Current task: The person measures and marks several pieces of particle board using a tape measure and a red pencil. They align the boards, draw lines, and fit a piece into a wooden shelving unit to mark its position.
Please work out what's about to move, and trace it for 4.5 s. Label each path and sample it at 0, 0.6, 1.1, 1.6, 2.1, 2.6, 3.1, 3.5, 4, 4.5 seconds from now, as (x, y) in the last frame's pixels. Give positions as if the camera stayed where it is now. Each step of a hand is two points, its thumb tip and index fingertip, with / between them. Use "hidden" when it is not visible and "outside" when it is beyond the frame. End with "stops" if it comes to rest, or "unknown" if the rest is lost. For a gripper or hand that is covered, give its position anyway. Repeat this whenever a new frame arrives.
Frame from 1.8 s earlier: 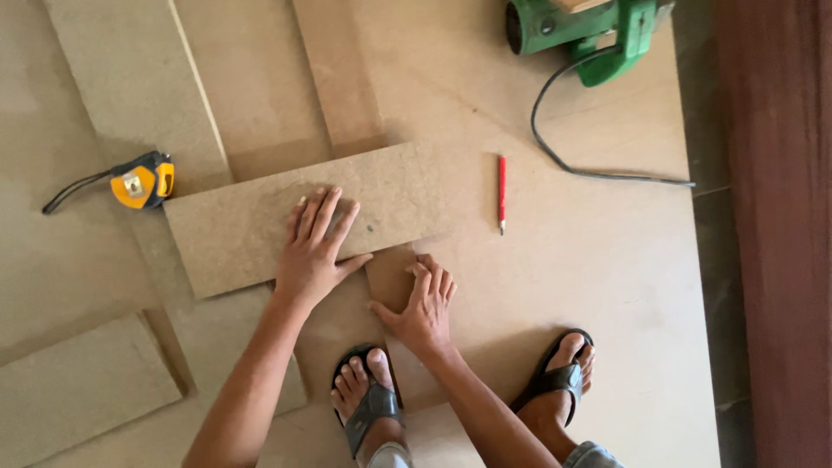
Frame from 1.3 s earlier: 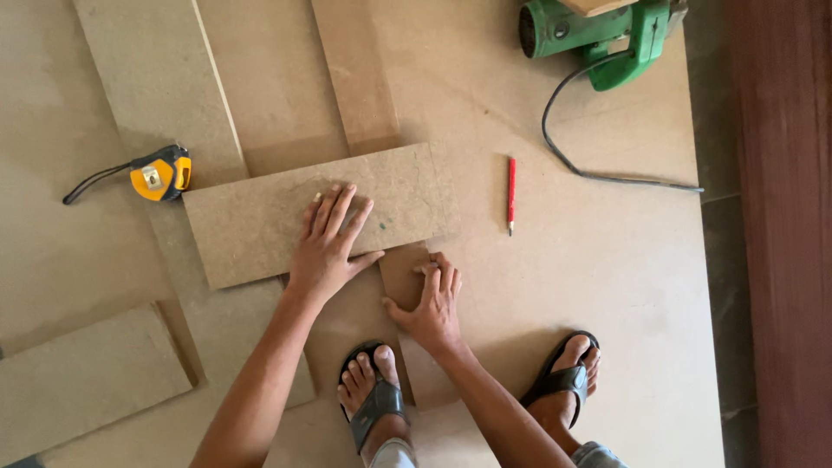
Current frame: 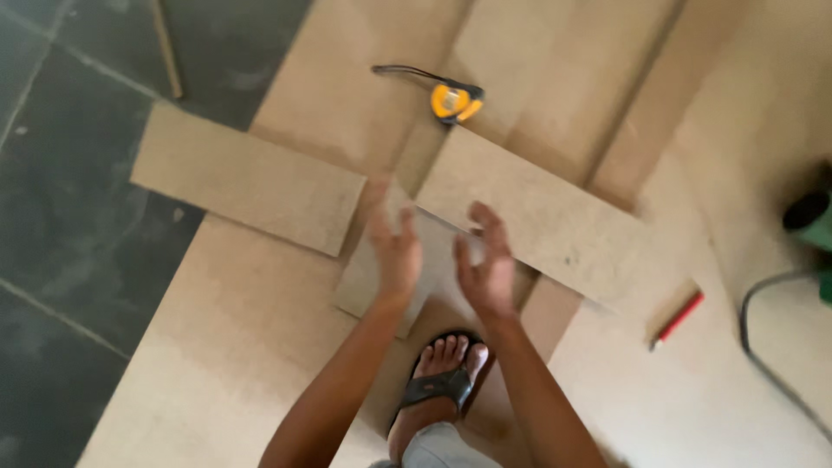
rectangular particle board piece: (247, 179) (266, 188) (405, 95) (613, 186) (574, 204) (574, 190) (577, 195) (580, 196) (583, 200) (587, 200)
left hand: (408, 206)/(388, 182) (259, 236)/(279, 231) (428, 176)/(429, 165) (605, 175)/(582, 176) (568, 218)/(575, 173) (553, 226)/(567, 186) (561, 224)/(570, 185) stops
right hand: (460, 234)/(475, 207) (325, 216)/(339, 201) (508, 200)/(512, 185) (818, 118)/outside (584, 313)/(587, 311) (585, 316)/(593, 306) (583, 315)/(592, 305) (583, 315)/(592, 305) (585, 317)/(594, 306) (589, 318)/(599, 307)

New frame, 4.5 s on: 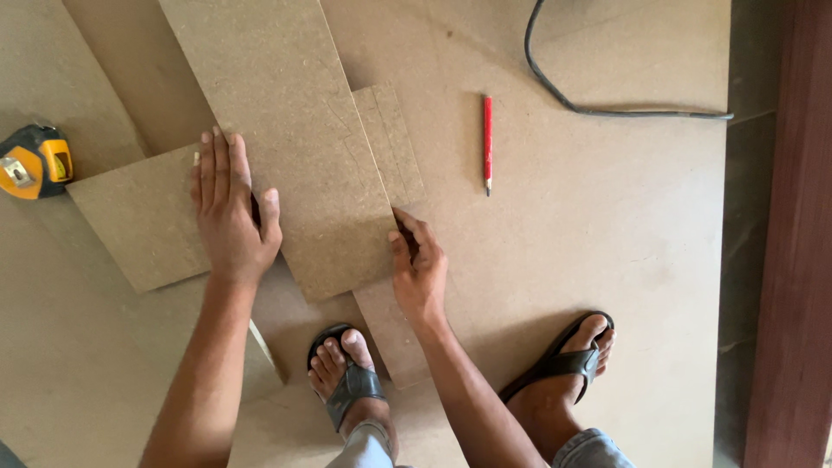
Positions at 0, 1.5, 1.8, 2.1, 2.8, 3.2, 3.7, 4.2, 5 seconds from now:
rectangular particle board piece: (282, 122) (285, 126) (286, 127) (287, 126) (283, 124) (292, 132) (251, 162) stops
left hand: (270, 185)/(234, 136) (272, 187)/(234, 137) (271, 188)/(234, 137) (269, 188)/(233, 135) (273, 187)/(235, 137) (276, 189)/(235, 139) (219, 183)/(184, 140) (367, 314)/(361, 214) (358, 209)/(336, 176)
right hand: (394, 232)/(398, 210) (395, 236)/(396, 214) (396, 237)/(396, 214) (394, 235)/(395, 212) (396, 235)/(396, 213) (398, 237)/(401, 213) (326, 264)/(328, 219) (375, 212)/(367, 131) (461, 149)/(480, 125)

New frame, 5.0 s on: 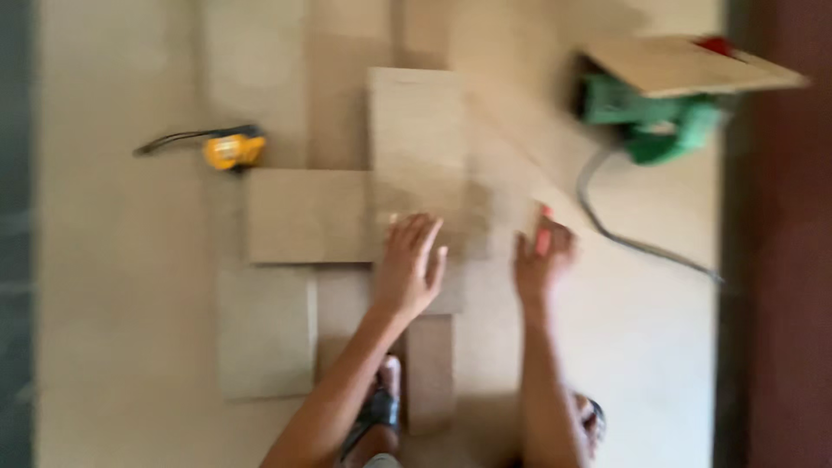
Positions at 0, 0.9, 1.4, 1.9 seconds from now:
yellow and black tape measure: (234, 148) (282, 282) hidden hidden
red pencil: (543, 234) (559, 351) hidden hidden
left hand: (443, 251)/(436, 224) (276, 276)/(293, 276) unknown
right hand: (518, 238)/(540, 224) (538, 328)/(530, 320) unknown

